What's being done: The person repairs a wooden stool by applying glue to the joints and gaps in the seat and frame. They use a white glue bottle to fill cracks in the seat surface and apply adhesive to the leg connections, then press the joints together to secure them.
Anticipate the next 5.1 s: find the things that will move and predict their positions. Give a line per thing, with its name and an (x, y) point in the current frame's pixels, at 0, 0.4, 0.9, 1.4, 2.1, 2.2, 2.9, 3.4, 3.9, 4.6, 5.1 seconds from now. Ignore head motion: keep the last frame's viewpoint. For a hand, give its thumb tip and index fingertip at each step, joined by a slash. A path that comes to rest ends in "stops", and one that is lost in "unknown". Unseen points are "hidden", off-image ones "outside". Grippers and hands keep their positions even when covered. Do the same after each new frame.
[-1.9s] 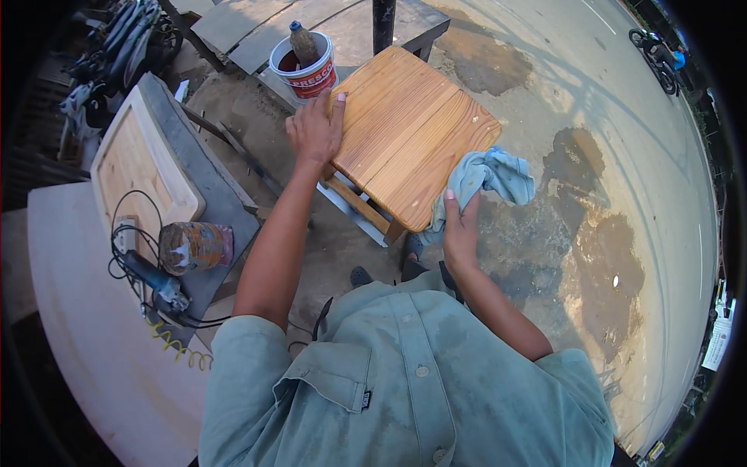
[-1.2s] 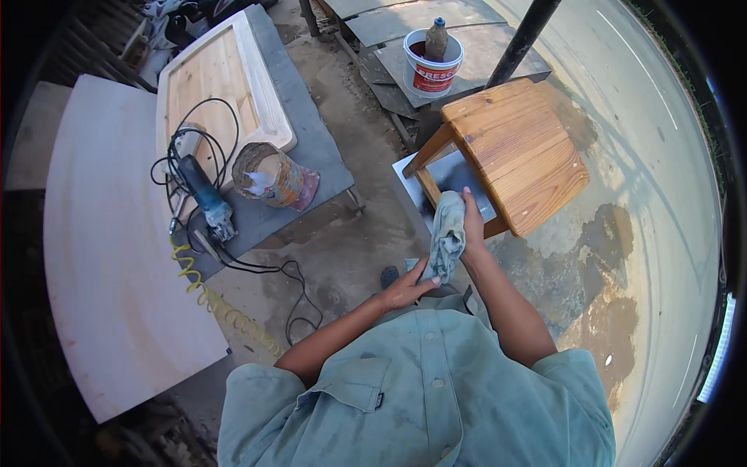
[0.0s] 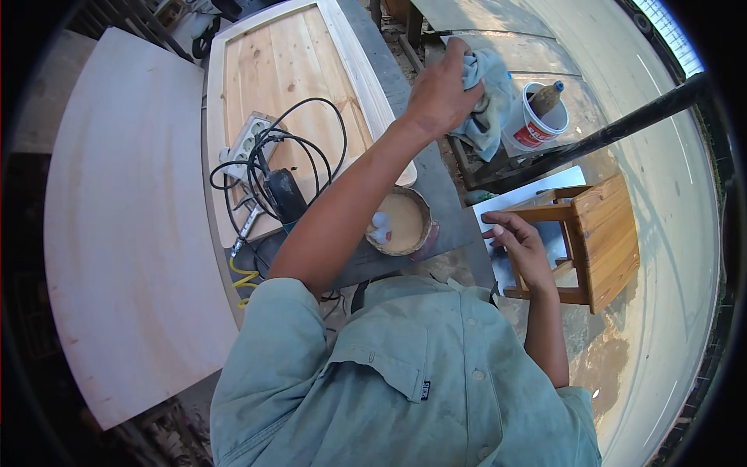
light blue cloth rag: (488, 99) (394, 121) (389, 118) stops
left hand: (486, 80)/(467, 59) (376, 136)/(357, 108) (316, 174)/(311, 156) (437, 130)/(435, 107) (596, 219)/(595, 199) (599, 216)/(596, 194) stops
right hand: (497, 229)/(488, 217) (399, 223)/(399, 215) (387, 243)/(381, 238) (506, 227)/(503, 223) (592, 283)/(597, 262) (584, 290)/(595, 262) (605, 268)/(617, 240) unknown

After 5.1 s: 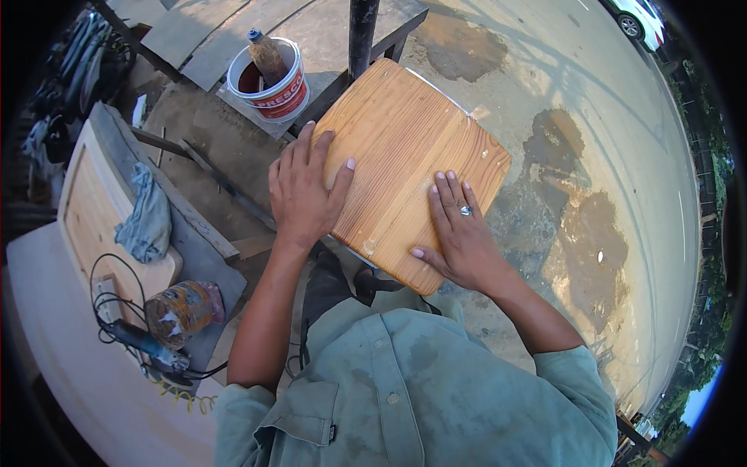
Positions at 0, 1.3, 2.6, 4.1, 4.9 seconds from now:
right hand: (412, 248)/(437, 187) (386, 295)/(388, 231) (388, 270)/(387, 204) (411, 129)/(450, 99) (404, 168)/(430, 118)

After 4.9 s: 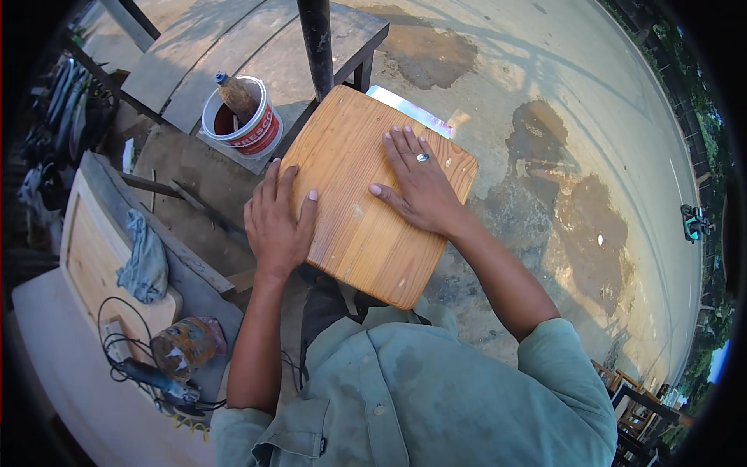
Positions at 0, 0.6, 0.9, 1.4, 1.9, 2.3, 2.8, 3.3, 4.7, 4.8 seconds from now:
left hand: (309, 196)/(290, 168) (422, 238)/(392, 177) (440, 186)/(441, 134) (426, 217)/(425, 168) (415, 128)/(405, 117) (407, 139)/(400, 104) (373, 196)/(378, 138) (352, 270)/(349, 219) (305, 372)/(315, 373) (310, 377)/(323, 375)
right hand: (371, 189)/(391, 136) (467, 150)/(457, 133) (473, 151)/(460, 134) (478, 153)/(462, 137) (465, 148)/(455, 138) (463, 148)/(454, 138) (463, 147)/(454, 138) (448, 148)/(452, 136) (369, 188)/(362, 145) (496, 138)/(501, 138)

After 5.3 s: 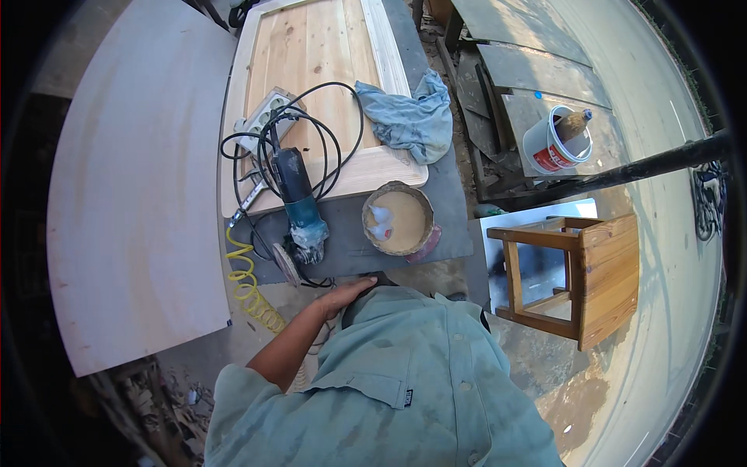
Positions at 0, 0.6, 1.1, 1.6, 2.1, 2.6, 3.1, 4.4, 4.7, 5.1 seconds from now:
left hand: (373, 278)/(376, 283) (350, 279)/(363, 264) (326, 262)/(341, 244) (365, 261)/(383, 246) (585, 262)/(590, 246) (605, 248)/(605, 220) (603, 248)/(605, 220) stops
right hand: (509, 345)/(498, 349) (397, 233)/(399, 230) (387, 233)/(387, 229) (520, 244)/(520, 233) (591, 302)/(593, 294) unknown

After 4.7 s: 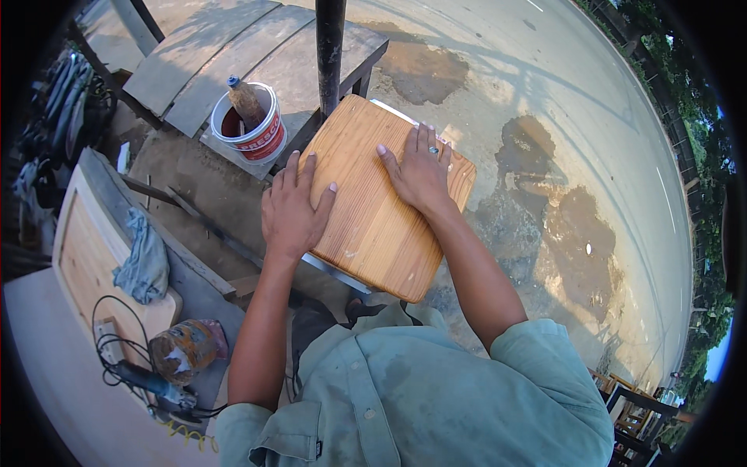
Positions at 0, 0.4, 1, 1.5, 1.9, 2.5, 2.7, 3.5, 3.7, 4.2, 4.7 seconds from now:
left hand: (329, 189)/(307, 157) (329, 188)/(307, 156) (325, 188)/(305, 157) (327, 188)/(306, 157) (405, 191)/(376, 139) (468, 113)/(450, 93) (476, 153)/(466, 132) (429, 157)/(423, 119) (448, 176)/(440, 138) (367, 197)/(347, 150) (447, 166)/(440, 131)
right hand: (384, 152)/(422, 131) (373, 155)/(411, 127) (388, 201)/(421, 163) (394, 152)/(410, 121) (480, 153)/(469, 142) (485, 154)/(469, 147) (487, 156)/(478, 147) (485, 156)/(476, 149) stops

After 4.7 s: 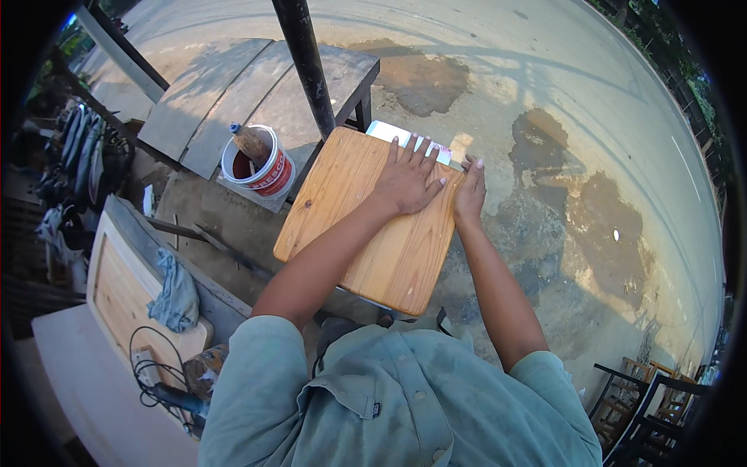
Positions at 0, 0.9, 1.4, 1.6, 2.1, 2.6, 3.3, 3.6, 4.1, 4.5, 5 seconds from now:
left hand: (440, 180)/(431, 146) (384, 212)/(377, 172) (438, 179)/(426, 142) (433, 173)/(426, 139) (399, 197)/(393, 161) (360, 179)/(342, 149) (362, 180)/(336, 148) (392, 169)/(360, 138) (401, 180)/(385, 143) (329, 329)/(310, 305) (316, 402)/(328, 401)
right hand: (481, 162)/(467, 157) (476, 161)/(463, 158) (488, 164)/(465, 152) (488, 164)/(467, 153) (430, 173)/(426, 157) (371, 167)/(390, 134) (361, 161)/(372, 129) (516, 255)/(512, 258) (468, 335)/(452, 340) (525, 205)/(523, 199) (371, 248)/(385, 207)

